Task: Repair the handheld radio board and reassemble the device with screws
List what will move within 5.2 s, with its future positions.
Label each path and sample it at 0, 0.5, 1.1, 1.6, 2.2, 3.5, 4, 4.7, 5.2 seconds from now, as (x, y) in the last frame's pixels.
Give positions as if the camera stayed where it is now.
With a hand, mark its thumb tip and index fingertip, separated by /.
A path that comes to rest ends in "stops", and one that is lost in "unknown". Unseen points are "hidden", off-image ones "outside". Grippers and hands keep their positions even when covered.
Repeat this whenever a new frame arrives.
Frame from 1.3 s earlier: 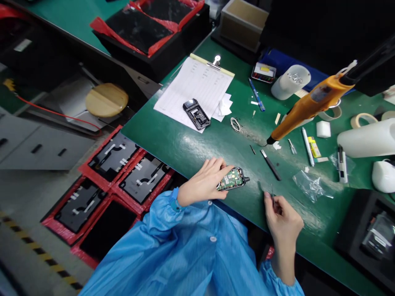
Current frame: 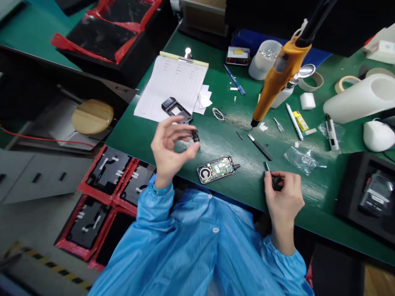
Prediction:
small black module with flex cable: (195, 136) (202, 177) (218, 194) (216, 192) (216, 188) stops
left hand: (202, 140)/(182, 119) (204, 182)/(202, 168) (221, 204)/(218, 196) (220, 206)/(211, 193) (220, 198)/(213, 188) (221, 197)/(215, 190) (222, 200)/(215, 188) (222, 199)/(215, 187) (223, 198)/(218, 179)
right hand: (269, 171)/(270, 176) (233, 171)/(232, 166) (224, 185)/(224, 191) (222, 182)/(224, 195) (234, 173)/(224, 188) (225, 176)/(229, 195) (227, 177)/(230, 198) (237, 174)/(233, 199) (224, 177)/(226, 192)

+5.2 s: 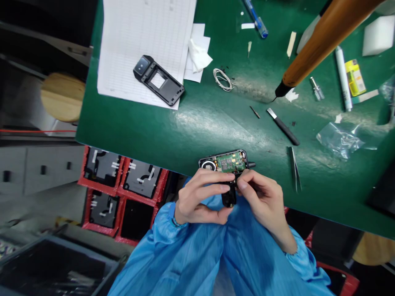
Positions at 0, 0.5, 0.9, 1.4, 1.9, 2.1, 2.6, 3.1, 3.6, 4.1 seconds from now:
open handheld radio body with green circuit board: (223, 163) (223, 163) (223, 163) (223, 163) (231, 165) stops
small black module with flex cable: (230, 193) (238, 177) (239, 174) (236, 180) (230, 168) stops
left hand: (237, 209)/(230, 187) (242, 194)/(232, 173) (239, 196)/(235, 173) (239, 192)/(232, 173) (234, 175)/(232, 159) (231, 171)/(231, 156) stops
right hand: (236, 178)/(239, 194) (240, 173)/(243, 184) (241, 171)/(243, 182) (247, 170)/(244, 186) (249, 161)/(247, 168) (251, 157)/(252, 155) (239, 158)/(245, 146) (239, 157)/(243, 146) (238, 158)/(243, 147) (237, 157)/(239, 149)

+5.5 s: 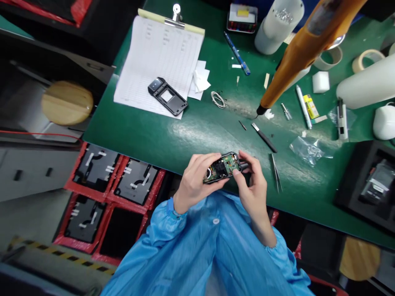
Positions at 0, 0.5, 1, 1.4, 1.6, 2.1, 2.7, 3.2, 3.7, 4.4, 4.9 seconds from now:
open handheld radio body with green circuit board: (221, 169) (226, 184) (229, 195) (230, 196) (230, 197) (231, 196) (236, 196) (235, 196) (233, 195) (231, 196) (225, 186)
small black module with flex cable: (219, 170) (223, 187) hidden hidden hidden hidden hidden hidden hidden (229, 198) (225, 185)
left hand: (227, 174)/(224, 156) (232, 191)/(227, 175) (228, 188)/(231, 167) (229, 190)/(236, 177) (228, 190)/(236, 178) (231, 190)/(237, 179) (234, 189)/(237, 181) (232, 189)/(237, 182) (231, 187)/(234, 178) (235, 220)/(229, 165) (231, 220)/(226, 159)
right hand: (234, 168)/(235, 153) (234, 181)/(235, 164) (236, 192)/(236, 172) (235, 199)/(238, 178) (235, 199)/(238, 179) (238, 196)/(240, 179) (239, 189)/(239, 180) (238, 188)/(238, 180) (235, 185)/(235, 174) (236, 181)/(236, 174) (227, 194)/(231, 189)

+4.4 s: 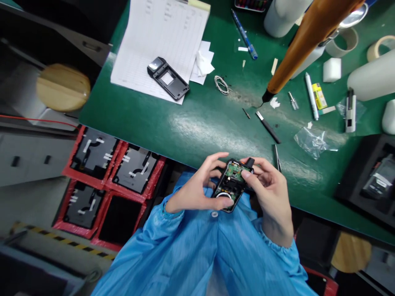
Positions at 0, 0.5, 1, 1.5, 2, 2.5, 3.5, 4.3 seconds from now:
open handheld radio body with green circuit board: (231, 184) (226, 173) (224, 180) (223, 181) (224, 180) (226, 180) (227, 174) (226, 174)
small black module with flex cable: (230, 186) (226, 173) (230, 168) (229, 169) (231, 168) (233, 169) (233, 172) (232, 169)
left hand: (235, 207)/(231, 154) (232, 206)/(228, 148) (238, 215)/(230, 152) (232, 200)/(227, 155) (235, 198)/(231, 158) (228, 181)/(230, 157) (230, 177)/(228, 160) (225, 174)/(227, 155)
right hand: (238, 169)/(238, 162) (228, 182)/(232, 177) (239, 170)/(236, 168) (238, 174)/(233, 166) (242, 171)/(238, 167) (233, 173)/(242, 165) (241, 174)/(244, 177) (242, 172)/(244, 172)

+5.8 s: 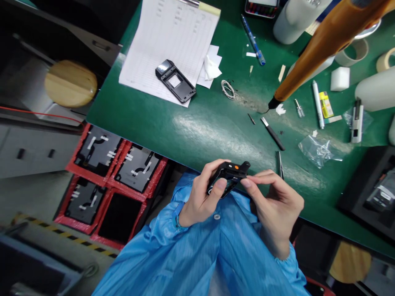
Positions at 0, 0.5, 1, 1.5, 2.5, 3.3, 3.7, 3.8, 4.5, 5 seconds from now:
open handheld radio body with green circuit board: (226, 178) (227, 185) (229, 193) (233, 201) (246, 258) (239, 254) (240, 243) (240, 241) (236, 167) (237, 152)
small black module with flex cable: (233, 173) (231, 174) (233, 177) (239, 184) (249, 222) (247, 225) (247, 218) (247, 215) (248, 156) (250, 150)
left hand: (226, 180)/(230, 162) (225, 172)/(227, 164) (232, 171)/(228, 169) (237, 178)/(227, 175) (250, 218)/(220, 222) (256, 232)/(220, 228) (258, 219)/(224, 223) (256, 213)/(223, 219) (239, 180)/(233, 153) (233, 160)/(239, 143)
right hand: (240, 177)/(245, 183) (236, 177)/(237, 179) (239, 176)/(240, 188) (247, 184)/(247, 196) (266, 222)/(260, 228) (266, 235)/(261, 234) (259, 217)/(258, 225) (257, 211)/(256, 221) (248, 159)/(249, 169) (294, 96)/(324, 67)

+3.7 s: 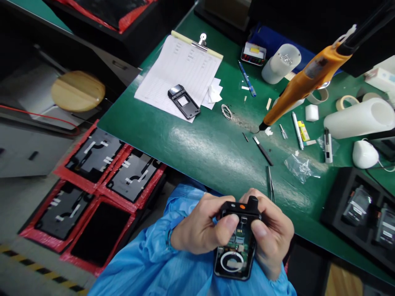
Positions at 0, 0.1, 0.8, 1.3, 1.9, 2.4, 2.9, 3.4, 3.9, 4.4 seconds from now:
open handheld radio body with green circuit board: (236, 241) (236, 239) (231, 177) (232, 164) stops
small black module with flex cable: (242, 220) (242, 217) (241, 168) (243, 163) stops
orange electric screwdriver: (307, 81) (307, 81) (307, 81) (307, 81) (319, 81) (328, 87) outside (387, 73) stops
coiled white wire: (226, 111) (226, 111) (226, 111) (226, 111) (228, 109) (219, 114) (212, 118) (204, 121) stops
left hand: (252, 215)/(222, 225) (250, 211)/(221, 221) (234, 190)/(229, 164) (228, 171)/(234, 156) (224, 122)/(231, 118) (220, 116)/(224, 120) (257, 123)/(254, 121) (268, 127)/(260, 130) (253, 129)/(252, 129) (248, 135)/(245, 138)
right hand: (252, 215)/(251, 227) (250, 211)/(249, 224) (242, 170)/(242, 179) (276, 123)/(296, 105) (281, 74)/(273, 97) (292, 72)/(274, 101) outside/(322, 88) outside/(334, 85) outside/(342, 80) outside/(351, 85)

